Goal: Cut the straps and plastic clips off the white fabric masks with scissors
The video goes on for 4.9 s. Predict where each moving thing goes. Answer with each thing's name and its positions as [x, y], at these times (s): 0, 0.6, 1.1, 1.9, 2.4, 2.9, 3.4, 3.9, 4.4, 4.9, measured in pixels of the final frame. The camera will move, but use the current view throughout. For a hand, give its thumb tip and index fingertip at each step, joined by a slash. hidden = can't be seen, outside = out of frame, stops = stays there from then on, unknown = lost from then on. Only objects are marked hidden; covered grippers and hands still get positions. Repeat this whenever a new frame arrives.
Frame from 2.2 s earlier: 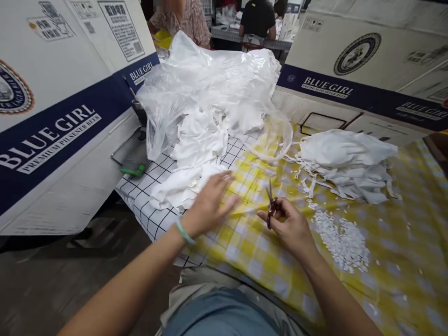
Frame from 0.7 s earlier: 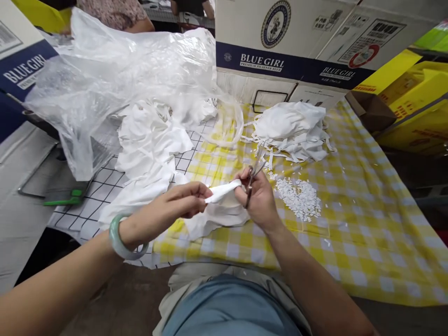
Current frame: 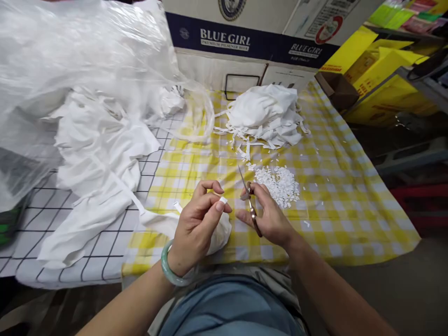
metal scissors: [249, 199] [255, 215] [254, 214] [288, 205] [229, 189] [231, 174] [242, 193] [246, 210] [246, 208] [252, 206]
white fabric mask with straps: [199, 229] [206, 213] [209, 212] [221, 204] [205, 221] [210, 223] [217, 227] [232, 221] [231, 223] [237, 220]
left hand: [223, 202]/[232, 214] [244, 205]/[248, 214] [249, 204]/[249, 219] [271, 223]/[267, 225] [194, 183]/[197, 185] [194, 220]/[195, 235] [212, 193]/[223, 200] [233, 195]/[236, 209] [235, 197]/[243, 204] [246, 195]/[249, 207]
right hand: [232, 212]/[242, 200] [244, 230]/[262, 224] [242, 229]/[263, 225] [270, 206]/[282, 207] [210, 203]/[222, 191] [209, 194]/[217, 184] [223, 206]/[232, 200] [235, 224]/[254, 219] [232, 221]/[253, 219] [238, 217]/[260, 222]

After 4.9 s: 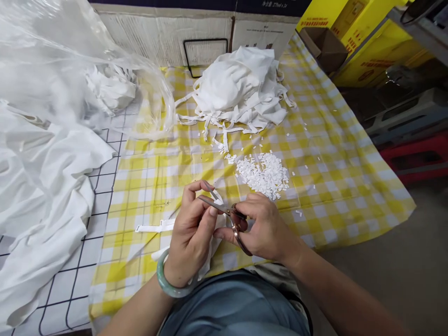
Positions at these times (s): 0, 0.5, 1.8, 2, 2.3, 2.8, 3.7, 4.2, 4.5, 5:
metal scissors: [230, 214] [242, 209] [220, 107] [121, 184] [87, 214] [159, 206] [59, 244] [157, 276] [205, 245] [230, 228]
white fabric mask with straps: [211, 238] [217, 239] [210, 72] [210, 72] [210, 72] hidden hidden hidden hidden hidden
white fabric mask with straps: hidden hidden hidden hidden outside outside outside outside [134, 331] [181, 296]
left hand: [217, 207]/[223, 222] [230, 199]/[235, 213] [102, 204]/[97, 193] [34, 230]/[19, 224] [21, 234]/[34, 239] [113, 213]/[115, 221] outside unknown
right hand: [214, 232]/[242, 232] [228, 219]/[257, 227] [195, 112]/[214, 109] [105, 207]/[121, 187] [47, 236]/[84, 209] [137, 227]/[152, 212] [52, 262]/[15, 259] [122, 294]/[135, 285] [172, 257]/[193, 247] [207, 250]/[215, 226]

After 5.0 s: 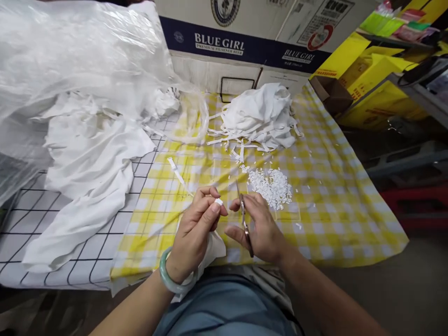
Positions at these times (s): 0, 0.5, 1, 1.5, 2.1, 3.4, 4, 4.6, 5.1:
metal scissors: [244, 217] [234, 219] [241, 218] [240, 216] [248, 217] [180, 212] [205, 183] [174, 183] [224, 212]
white fabric mask with straps: [209, 250] [210, 250] [215, 249] [216, 252] [218, 248] [197, 251] [203, 240] [199, 248] [210, 254]
left hand: [216, 204]/[224, 216] [220, 196]/[228, 211] [230, 204]/[236, 220] [232, 205]/[238, 221] [240, 205]/[247, 217] [149, 227]/[147, 233] [172, 224]/[182, 218] [156, 219]/[173, 226] [198, 203]/[212, 211]
right hand: [224, 230]/[231, 214] [218, 222]/[225, 221] [226, 231]/[247, 225] [229, 229]/[249, 225] [238, 223]/[257, 229] [187, 215]/[183, 208] [188, 197]/[194, 190] [152, 204]/[170, 204] [208, 226]/[229, 219]

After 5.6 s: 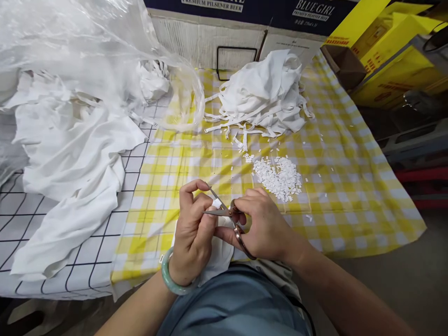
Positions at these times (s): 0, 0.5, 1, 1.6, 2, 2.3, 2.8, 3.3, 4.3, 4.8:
metal scissors: [231, 215] [231, 215] [255, 210] [230, 250] hidden outside [177, 179] [190, 195] [134, 198] [184, 203]
white fabric mask with straps: [216, 252] [217, 253] [201, 228] [203, 236] [217, 127] [264, 87] [264, 87] hidden hidden hidden
white fabric mask with straps: [63, 229] [63, 229] [63, 229] [63, 229] [63, 229] [63, 229] [101, 205] [144, 204] [191, 251] [185, 248]
left hand: [212, 208]/[226, 216] [214, 211]/[230, 216] [246, 200]/[253, 212] [182, 232]/[185, 235] unknown
right hand: [217, 231]/[242, 225] [219, 232]/[242, 228] [243, 218]/[265, 228] [232, 254]/[231, 237] outside [307, 32]/[340, 28] [157, 194]/[175, 179] [183, 204]/[192, 193] [147, 201]/[138, 200] [146, 247]/[170, 225]

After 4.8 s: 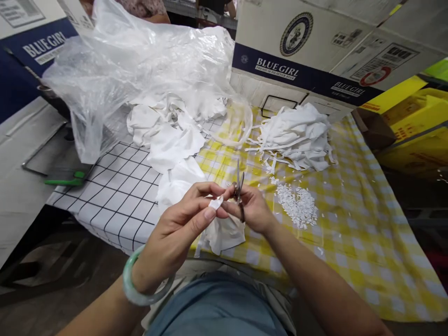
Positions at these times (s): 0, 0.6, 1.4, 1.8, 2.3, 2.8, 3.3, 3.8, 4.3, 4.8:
metal scissors: [239, 191] [273, 223] [271, 222] [286, 220] [321, 198] [240, 211] [215, 246] [241, 292] [231, 205] [262, 223]
white fabric mask with straps: [221, 229] [239, 221] [240, 216] [248, 216] [213, 201] [179, 187] [183, 207] [185, 204] [193, 199] [206, 194]
left hand: [215, 208]/[227, 216] [264, 208]/[268, 224] [269, 210]/[275, 222] [289, 205]/[288, 219] unknown
right hand: [215, 209]/[222, 205] [259, 237]/[277, 237] [258, 231]/[277, 236] [274, 226]/[292, 238] [312, 201]/[286, 200] [227, 230]/[224, 225] [230, 240]/[223, 242] [232, 305]/[230, 290] [218, 212]/[228, 204] [240, 223]/[249, 220]

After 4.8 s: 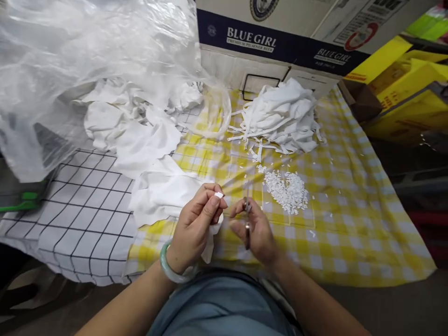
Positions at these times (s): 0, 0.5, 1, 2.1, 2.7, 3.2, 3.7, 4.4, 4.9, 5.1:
metal scissors: [247, 219] [255, 217] [255, 215] [241, 223] outside [190, 175] [232, 250] [245, 204] [228, 183] [206, 215]
white fabric mask with straps: [178, 198] [193, 197] [192, 196] [210, 212] [297, 79] [284, 107] stops
white fabric mask with straps: [180, 172] [180, 172] [180, 172] [180, 172] [180, 172] [146, 187] [173, 232] [199, 224] [185, 236] [185, 243]
left hand: [220, 198]/[227, 211] [245, 205]/[246, 222] [246, 206]/[251, 218] [194, 210]/[205, 197] [281, 32]/[286, 26] [171, 212]/[179, 209] [151, 175]/[157, 161] [170, 179]/[172, 181] [177, 217]/[181, 213] [174, 221]/[180, 214]
right hand: [222, 224]/[233, 217] [245, 234]/[265, 227] [244, 231]/[265, 226] [239, 235]/[246, 218] [366, 19]/[366, 21] [191, 180]/[193, 175] [241, 254]/[235, 250] [232, 204]/[241, 200] [203, 190]/[218, 187] [193, 217]/[204, 207]

